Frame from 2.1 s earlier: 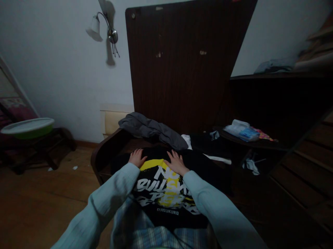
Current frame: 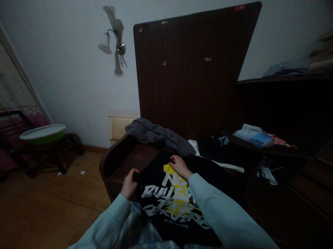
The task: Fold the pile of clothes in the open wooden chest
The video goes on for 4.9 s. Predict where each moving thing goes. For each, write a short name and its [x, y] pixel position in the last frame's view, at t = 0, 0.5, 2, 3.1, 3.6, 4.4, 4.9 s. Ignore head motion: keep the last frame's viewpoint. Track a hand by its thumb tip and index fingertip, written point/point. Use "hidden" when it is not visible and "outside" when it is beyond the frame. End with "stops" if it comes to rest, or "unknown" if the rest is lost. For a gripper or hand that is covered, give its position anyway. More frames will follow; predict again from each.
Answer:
left hand: [136, 182]/[139, 176] [135, 182]/[136, 177] [136, 186]/[137, 187] [135, 190]/[148, 176] [149, 165]/[153, 161] [155, 167]/[156, 159] [156, 168]/[156, 159]
right hand: [170, 163]/[169, 160] [161, 168]/[158, 168] [169, 188]/[168, 189] [162, 161]/[158, 159] [160, 164]/[163, 157] [166, 184]/[163, 174] [158, 187]/[156, 189]

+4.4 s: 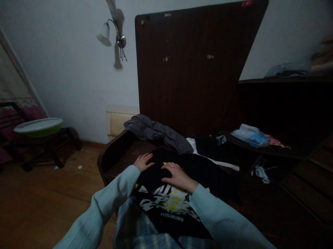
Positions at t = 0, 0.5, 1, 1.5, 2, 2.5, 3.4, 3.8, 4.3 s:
black T-shirt with white and yellow print: [172, 193] [172, 194] [174, 194] [178, 191] [174, 193] [169, 190] stops
left hand: [153, 164]/[154, 156] [154, 164]/[154, 156] [153, 164]/[154, 156] [159, 162]/[160, 156] [163, 161]/[163, 155] unknown
right hand: [163, 180]/[161, 170] [155, 183]/[153, 185] [149, 193]/[148, 193] [216, 165]/[214, 163] [202, 161]/[202, 159] [192, 160]/[192, 159] [211, 166]/[215, 165] [184, 157]/[181, 152] [195, 194]/[195, 191]

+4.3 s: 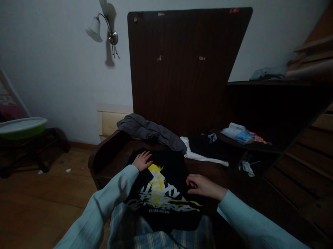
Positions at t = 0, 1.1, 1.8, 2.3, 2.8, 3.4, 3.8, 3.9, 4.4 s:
black T-shirt with white and yellow print: [162, 188] [161, 189] [160, 189] [162, 187] [168, 182] stops
right hand: [189, 191]/[189, 188] [162, 173]/[163, 173] [179, 157]/[181, 159] [183, 154]/[182, 154] [188, 147]/[190, 144] [157, 162]/[154, 161] [156, 162]/[153, 159] [155, 159]/[153, 160] [158, 153]/[156, 157]

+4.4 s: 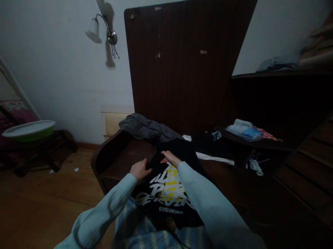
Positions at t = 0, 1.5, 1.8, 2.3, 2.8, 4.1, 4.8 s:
black T-shirt with white and yellow print: [170, 184] [170, 187] [170, 188] [173, 189] [175, 189] [176, 191] [174, 192]
left hand: [151, 170]/[148, 166] [167, 205]/[167, 200] [166, 192]/[163, 176] [170, 191]/[168, 181] [166, 172]/[166, 170] [176, 156]/[173, 151] [171, 154]/[174, 153]
right hand: [160, 153]/[159, 157] [161, 146]/[163, 149] [160, 150]/[162, 149] [159, 144]/[158, 146] [179, 140]/[177, 139] [176, 171]/[175, 164] [205, 200]/[200, 197]

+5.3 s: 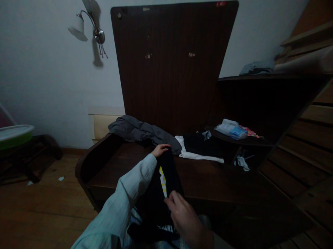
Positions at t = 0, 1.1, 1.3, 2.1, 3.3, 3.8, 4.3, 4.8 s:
black T-shirt with white and yellow print: [163, 192] [162, 190] [161, 191] [161, 195] [162, 179] stops
left hand: [168, 150]/[170, 147] [163, 151]/[161, 151] [161, 154]/[162, 148] [158, 162]/[159, 158] unknown
right hand: [177, 209]/[164, 203] [167, 222]/[160, 212] [167, 224]/[160, 213] [172, 172]/[171, 169] [163, 141]/[167, 129] [170, 169]/[172, 165] [174, 171]/[174, 167] [157, 171]/[159, 175]

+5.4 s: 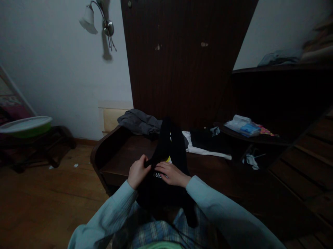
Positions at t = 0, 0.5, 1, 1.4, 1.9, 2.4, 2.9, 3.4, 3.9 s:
left hand: [150, 166]/[148, 164] [158, 172]/[156, 171] [156, 190]/[157, 180] [155, 177]/[156, 170] [156, 179]/[157, 175] [165, 184]/[167, 171] [169, 180]/[170, 175] [181, 187]/[180, 177] [189, 181]/[190, 177]
right hand: [161, 175]/[155, 171] [158, 173]/[156, 173] [160, 158]/[161, 163] [158, 158]/[162, 157] [162, 155]/[166, 156] [165, 141]/[165, 139] [175, 144]/[176, 144] [177, 161]/[181, 164] [180, 157]/[184, 162]

